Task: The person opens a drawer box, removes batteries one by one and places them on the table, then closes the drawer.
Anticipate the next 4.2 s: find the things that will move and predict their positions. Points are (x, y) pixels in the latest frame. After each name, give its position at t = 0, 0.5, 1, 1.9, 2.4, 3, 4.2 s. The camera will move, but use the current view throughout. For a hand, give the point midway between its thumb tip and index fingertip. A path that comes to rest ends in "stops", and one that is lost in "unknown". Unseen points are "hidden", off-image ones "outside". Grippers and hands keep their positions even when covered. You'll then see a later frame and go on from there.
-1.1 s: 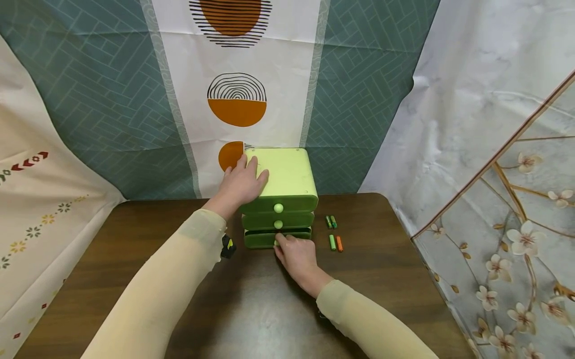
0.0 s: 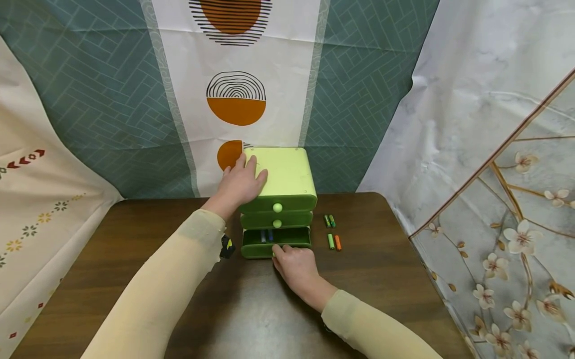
green drawer with round knob: (276, 241) (276, 246) (277, 249) (280, 255) (279, 256) (279, 257) (274, 257)

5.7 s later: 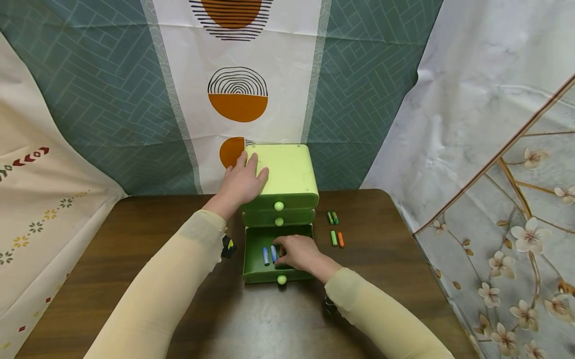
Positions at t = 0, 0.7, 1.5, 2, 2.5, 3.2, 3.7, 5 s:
blue and white battery: (274, 254) (274, 255) (274, 252) (278, 250) (282, 249) (298, 248) (309, 246) (335, 249)
right hand: (270, 256) (269, 257) (271, 254) (274, 254) (278, 252) (294, 250) (306, 249) (332, 251)

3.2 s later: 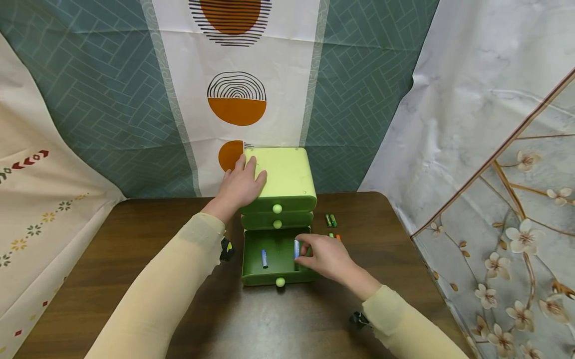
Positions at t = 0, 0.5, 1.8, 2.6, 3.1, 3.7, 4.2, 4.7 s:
blue and white battery: (296, 249) (307, 248) (333, 251) (339, 261) stops
right hand: (292, 252) (304, 251) (330, 253) (336, 264) stops

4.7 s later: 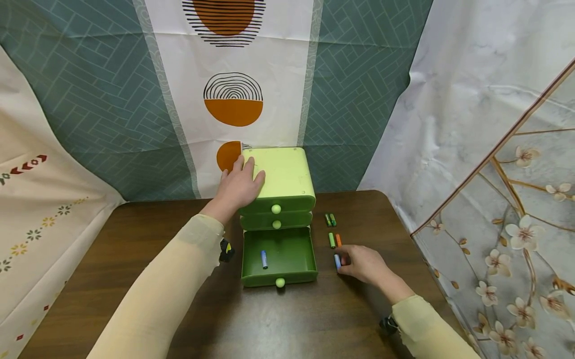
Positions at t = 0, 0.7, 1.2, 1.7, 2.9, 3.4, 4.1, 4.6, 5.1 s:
right hand: (334, 263) (327, 249) (311, 248) (297, 251) (270, 258) (266, 260) (261, 261) stops

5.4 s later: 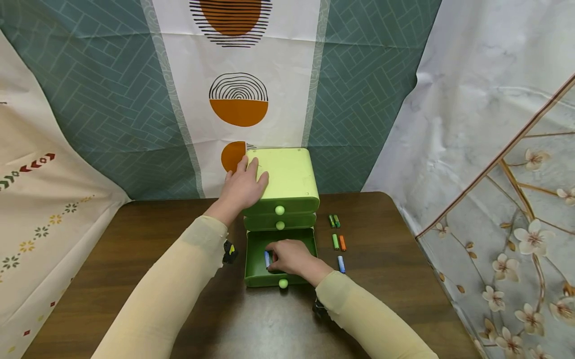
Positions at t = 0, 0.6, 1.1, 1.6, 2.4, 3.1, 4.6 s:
blue and white battery: (267, 259) (266, 260) (266, 259) (268, 257) (280, 253) (297, 249) (339, 248)
right hand: (263, 261) (263, 262) (263, 261) (265, 259) (276, 256) (293, 251) (337, 249)

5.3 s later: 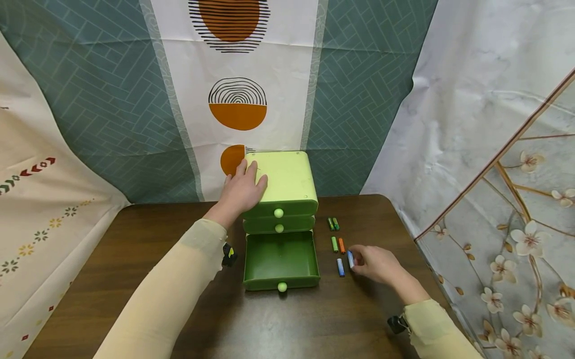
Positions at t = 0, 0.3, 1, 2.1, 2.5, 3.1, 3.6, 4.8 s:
right hand: (349, 262) (349, 264) (347, 266) (347, 264) (342, 260) (332, 263) (313, 275) (278, 293)

